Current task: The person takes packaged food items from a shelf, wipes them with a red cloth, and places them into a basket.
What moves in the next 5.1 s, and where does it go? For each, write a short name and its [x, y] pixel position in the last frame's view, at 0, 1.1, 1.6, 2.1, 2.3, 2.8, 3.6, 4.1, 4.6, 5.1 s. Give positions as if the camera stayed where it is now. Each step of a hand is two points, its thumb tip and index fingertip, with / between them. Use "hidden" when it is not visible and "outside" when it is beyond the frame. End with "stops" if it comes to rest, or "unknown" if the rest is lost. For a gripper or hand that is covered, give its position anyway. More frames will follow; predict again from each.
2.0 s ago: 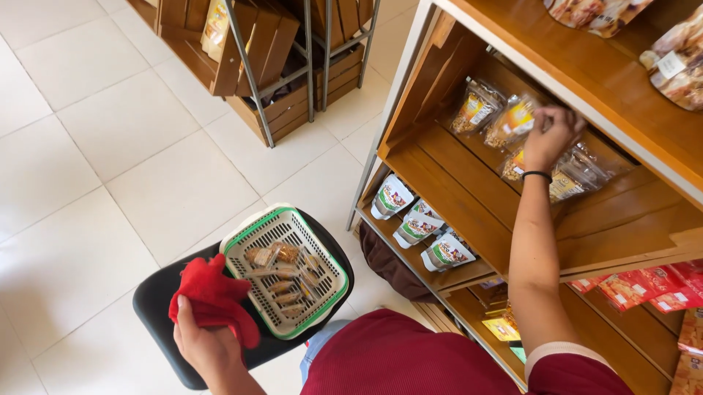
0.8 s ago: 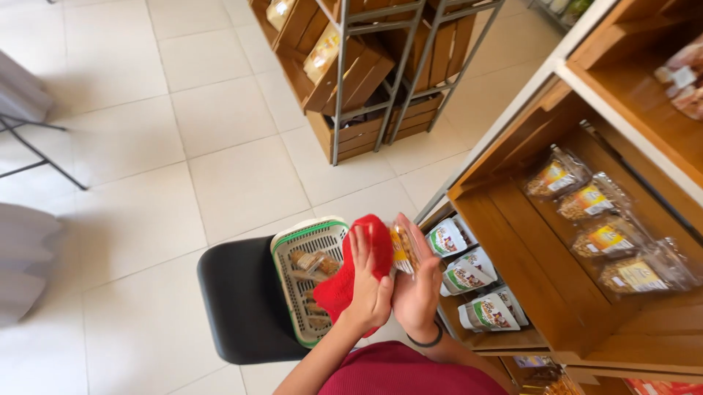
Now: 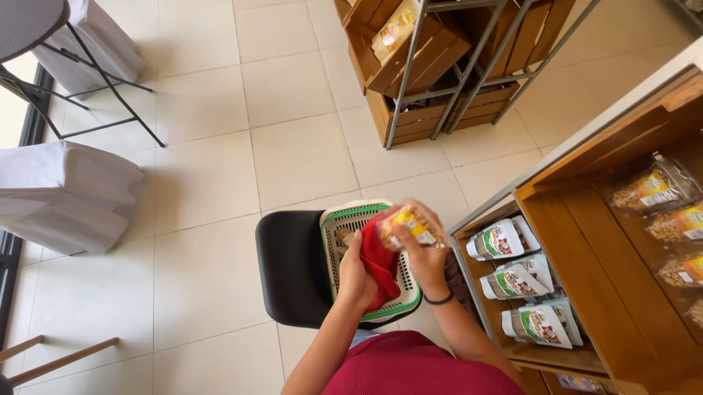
red cloth: [379, 261] [445, 282] [454, 254] [425, 265] [439, 291] [332, 248] [303, 247] [419, 232] [501, 251] [476, 252]
clear nut packet with yellow label: [410, 226] [547, 248] [487, 231] [475, 257] [474, 245] [411, 212] [390, 264] hidden hidden hidden
clear nut packet with yellow label: [683, 270] [683, 270] [683, 270] [683, 270] [683, 270] [683, 270] [683, 270] [683, 270] [697, 248] [677, 239]
left hand: [356, 230]/[377, 223] [415, 256]/[442, 260] [486, 306]/[486, 285] [442, 268]/[449, 259] [424, 261]/[444, 251] [300, 243]/[317, 233] [270, 241]/[286, 230] [401, 217]/[420, 212] [477, 230]/[492, 229] [458, 236]/[474, 230]
right hand: [396, 227]/[407, 202] [581, 243]/[531, 226] [491, 259]/[465, 242] [480, 264]/[470, 244] [482, 253]/[487, 229] [422, 224]/[421, 215] [399, 286]/[403, 281] [495, 251]/[489, 245] outside outside

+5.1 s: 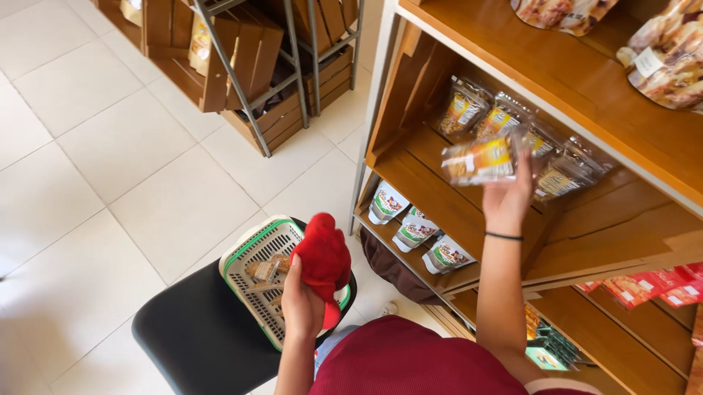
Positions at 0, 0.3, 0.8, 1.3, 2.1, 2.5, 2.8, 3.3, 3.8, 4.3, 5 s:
red cloth: [324, 261] [326, 231] [237, 269] [190, 324] [257, 343] [314, 360] outside outside outside [231, 366] [329, 261]
clear nut packet with yellow label: [483, 159] [376, 204] [277, 258] [275, 267] [293, 268] [326, 304] [319, 334] [312, 280] [296, 261] [295, 259] hidden
left hand: [297, 258]/[317, 240] [351, 267]/[345, 231] [227, 269]/[240, 238] [175, 340]/[193, 305] [220, 333]/[227, 312] [274, 347]/[280, 318] [292, 373]/[281, 350] [267, 390]/outside [226, 394]/outside [229, 349]/[219, 351] [301, 266]/[321, 263]
right hand: [526, 157]/[528, 144] [409, 198]/[385, 174] [304, 282]/[269, 252] [230, 296]/[248, 245] [271, 298]/[276, 242] [350, 317]/[310, 286] [343, 343]/[332, 321] [319, 271]/[312, 264] [299, 261]/[301, 259] [305, 270]/[310, 253] [456, 215]/[454, 206]

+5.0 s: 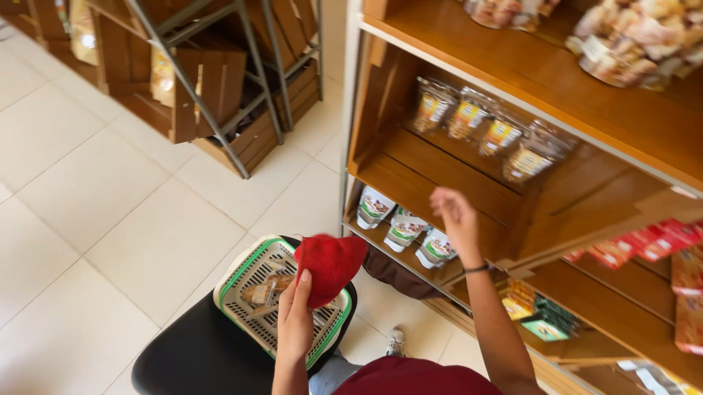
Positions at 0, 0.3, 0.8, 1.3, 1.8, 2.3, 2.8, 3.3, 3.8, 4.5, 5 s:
red cloth: [328, 264] [336, 284] [302, 301] [334, 266] [286, 308] [299, 341] outside [375, 392] outside outside outside
clear nut packet with cream label: [532, 159] [540, 141] [504, 162] [339, 226] [315, 252] [331, 329] [370, 301] [423, 308] [383, 346] [360, 304] [313, 306]
left hand: [302, 274]/[320, 268] [299, 284]/[316, 278] [278, 302]/[297, 291] [372, 310]/[368, 270] [345, 320]/[334, 280] [291, 357]/[295, 329] outside/[386, 370] outside/[393, 372] outside/[348, 372] outside outside
right hand: [440, 201]/[437, 193] [517, 148]/[553, 118] [514, 155]/[520, 155] [384, 244]/[373, 223] [348, 297]/[331, 270] [371, 344]/[336, 303] [374, 342]/[361, 294] [416, 361]/[417, 297] [396, 374]/[380, 321] [367, 291]/[360, 289] [322, 298]/[317, 294]

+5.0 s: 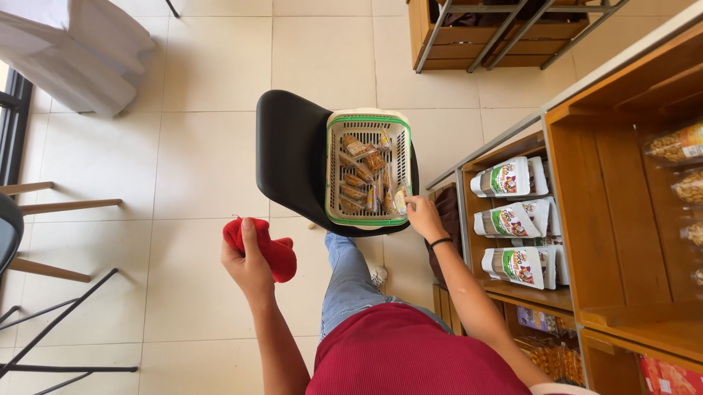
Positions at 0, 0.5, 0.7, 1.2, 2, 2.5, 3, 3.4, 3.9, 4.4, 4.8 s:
red cloth: [261, 249] [265, 237] [266, 217] [380, 162] [470, 141] [633, 194] [653, 236] [630, 281] [568, 294] [573, 219] [526, 236]
clear nut packet with cream label: [399, 200] [376, 169] [387, 173] [387, 173] hidden hidden hidden hidden hidden hidden hidden
clear nut packet with yellow label: [677, 144] [677, 144] [677, 144] [677, 144] [659, 183] [588, 240] [625, 304] [654, 355] [647, 330] [632, 285] [625, 264]
left hand: [243, 222]/[258, 229] [233, 212]/[247, 221] [248, 188]/[259, 197] [349, 137]/[367, 136] [439, 129]/[472, 133] [634, 230]/[692, 205] [656, 278]/outside [642, 350]/outside [600, 260]/[612, 276] [566, 236]/[565, 250] [547, 223]/[554, 228]
right hand: [409, 202]/[407, 197] [382, 182]/[385, 175] [380, 199]/[382, 195] [565, 174]/[557, 165] [693, 203]/[699, 198] [638, 250]/[628, 218] [642, 302]/[646, 271] [659, 377]/[662, 345] [659, 318]/outside [660, 282]/[695, 290] [656, 258]/[694, 257]

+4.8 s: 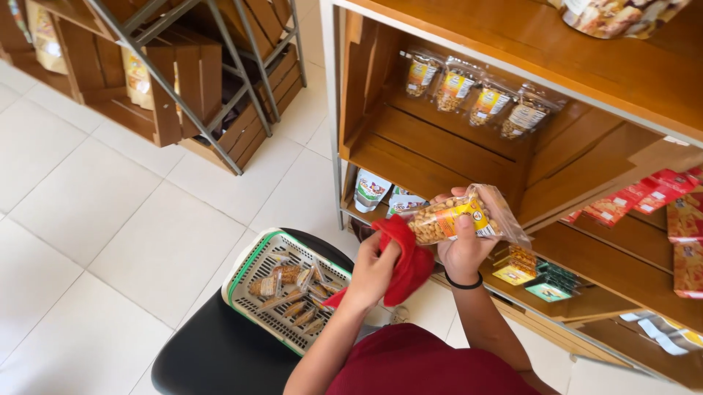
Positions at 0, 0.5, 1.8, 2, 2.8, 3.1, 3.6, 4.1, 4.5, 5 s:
red cloth: [400, 261] [379, 239] outside outside [264, 261] [284, 276] [269, 273] [289, 277] [353, 207] [284, 239]
clear nut packet with yellow label: [461, 218] [434, 233] [298, 270] [292, 268] stops
clear nut packet with yellow label: [421, 74] [421, 74] [421, 74] [421, 74] [421, 74] [421, 74] [421, 74] [430, 92] [342, 177] [317, 274]
left hand: [399, 241]/[408, 235] [376, 238]/[385, 217] outside outside [252, 252]/[245, 246] [259, 255]/[255, 256] [256, 262]/[250, 262] [254, 272]/[267, 260] [347, 214]/[348, 188] [297, 239]/[284, 216]
right hand: [464, 218]/[479, 188] [470, 250]/[455, 221] [295, 283]/[296, 267] [299, 313]/[299, 309] [462, 96]/[471, 76] [459, 86]/[480, 67] [428, 78]/[451, 59] [454, 85]/[461, 77] [391, 178]/[364, 155] [303, 302]/[295, 253]

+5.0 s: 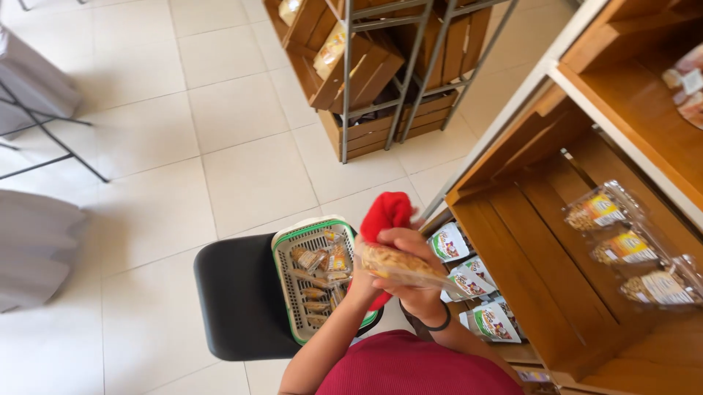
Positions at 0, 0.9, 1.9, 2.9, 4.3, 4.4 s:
red cloth: [386, 225] [370, 271] [328, 290] [246, 299] [330, 366] [318, 353]
clear nut packet with yellow label: [404, 268] [453, 226] [395, 232] [276, 297] [373, 368] [365, 352]
left hand: [396, 232]/[397, 207] [390, 276]/[393, 263] [344, 288]/[346, 264] [266, 263]/[260, 254] [341, 353]/[336, 338] [331, 339]/[326, 323]
right hand: [380, 281]/[401, 238] [448, 238]/[464, 201] [403, 246]/[382, 212] [301, 264]/[268, 276] [366, 394]/[359, 364] [356, 378]/[348, 352]

